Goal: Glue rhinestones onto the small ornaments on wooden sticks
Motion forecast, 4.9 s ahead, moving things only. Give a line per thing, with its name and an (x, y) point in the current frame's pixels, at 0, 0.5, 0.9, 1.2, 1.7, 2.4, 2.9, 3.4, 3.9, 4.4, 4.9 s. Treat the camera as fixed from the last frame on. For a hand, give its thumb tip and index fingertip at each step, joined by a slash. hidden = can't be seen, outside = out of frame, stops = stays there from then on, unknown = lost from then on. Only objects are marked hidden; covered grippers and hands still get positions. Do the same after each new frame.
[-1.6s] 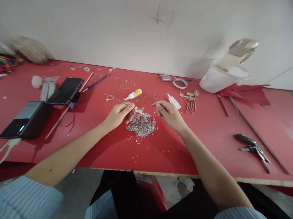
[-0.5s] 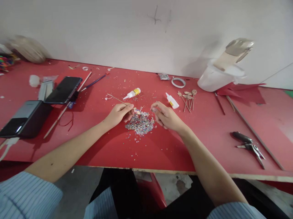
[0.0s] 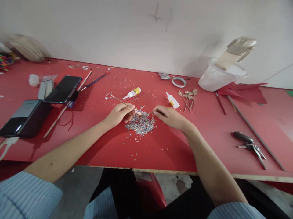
small white rhinestone picker: hidden hidden hidden hidden hidden hidden hidden (150, 114) (145, 115) stops
right hand: (154, 113)/(154, 116) (154, 117)/(154, 118) (153, 117)/(152, 118) (153, 117)/(152, 119) (153, 117)/(152, 118) (152, 117)/(151, 119) (152, 117)/(150, 118) (152, 115)/(151, 116) (147, 118)/(145, 118) (148, 118)/(145, 120) (148, 117)/(145, 118)

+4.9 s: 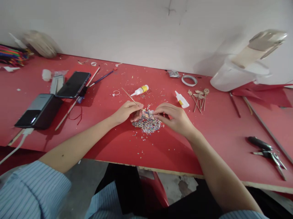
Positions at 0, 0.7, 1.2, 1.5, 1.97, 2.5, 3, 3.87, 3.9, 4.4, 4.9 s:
right hand: (155, 116)/(153, 116) (152, 124)/(150, 125) (153, 125)/(151, 126) (151, 122)/(149, 122) (152, 123)/(149, 123) (152, 125)/(150, 126) (153, 125)/(150, 126) (157, 116)/(156, 116) (157, 116)/(156, 116) (158, 112)/(156, 113) (157, 112)/(156, 113)

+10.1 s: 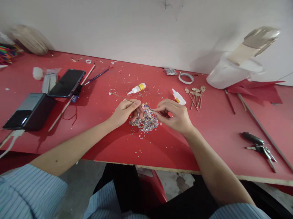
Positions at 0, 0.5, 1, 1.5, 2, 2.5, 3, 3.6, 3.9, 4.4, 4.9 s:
small white rhinestone picker: (152, 109) (152, 110) (151, 111) (159, 99) hidden hidden hidden hidden hidden hidden hidden
left hand: (142, 102)/(142, 113) (142, 101)/(142, 112) (142, 101)/(142, 111) (142, 101)/(144, 112) (143, 104)/(144, 116) (142, 104)/(144, 118) stops
right hand: (157, 113)/(156, 114) (157, 114)/(156, 115) (155, 113)/(153, 115) (158, 103)/(155, 106) (149, 109)/(153, 113) stops

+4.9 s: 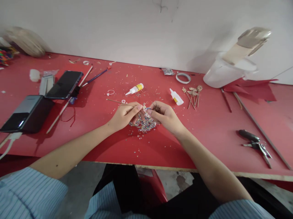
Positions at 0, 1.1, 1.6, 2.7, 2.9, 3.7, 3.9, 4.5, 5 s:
wooden stick with small ornament: (128, 105) (128, 104) (128, 105) (128, 104) (128, 104) (128, 104) (128, 104) (127, 104) (132, 117)
left hand: (142, 106)/(143, 118) (142, 106)/(142, 118) (142, 106)/(143, 118) (142, 105)/(143, 117) (142, 105)/(143, 117) (142, 106)/(143, 117) (142, 106)/(143, 118) (141, 106)/(142, 118) (145, 114)/(145, 119)
right hand: (147, 110)/(152, 114) (147, 110)/(152, 113) (148, 110)/(152, 114) (148, 110)/(152, 113) (148, 110)/(152, 113) (148, 110)/(152, 113) (148, 110)/(152, 113) (152, 108)/(155, 115) (155, 104)/(157, 109)

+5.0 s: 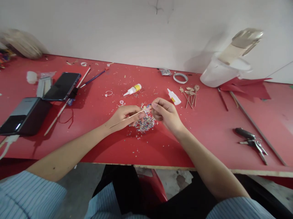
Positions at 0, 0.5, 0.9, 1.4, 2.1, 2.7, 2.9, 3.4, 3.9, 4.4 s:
wooden stick with small ornament: (130, 117) (134, 126) (136, 122) (132, 117) (135, 121) (133, 118) stops
left hand: (143, 114)/(144, 119) (144, 116)/(146, 110) (144, 114)/(147, 104) (138, 108)/(141, 100) (143, 113)/(148, 105) (140, 109)/(143, 101) stops
right hand: (153, 104)/(155, 109) (149, 107)/(154, 114) (151, 103)/(150, 107) (153, 103)/(147, 101) (155, 106)/(154, 111) (151, 112)/(152, 117) (150, 113)/(149, 115) (149, 114)/(149, 116) stops

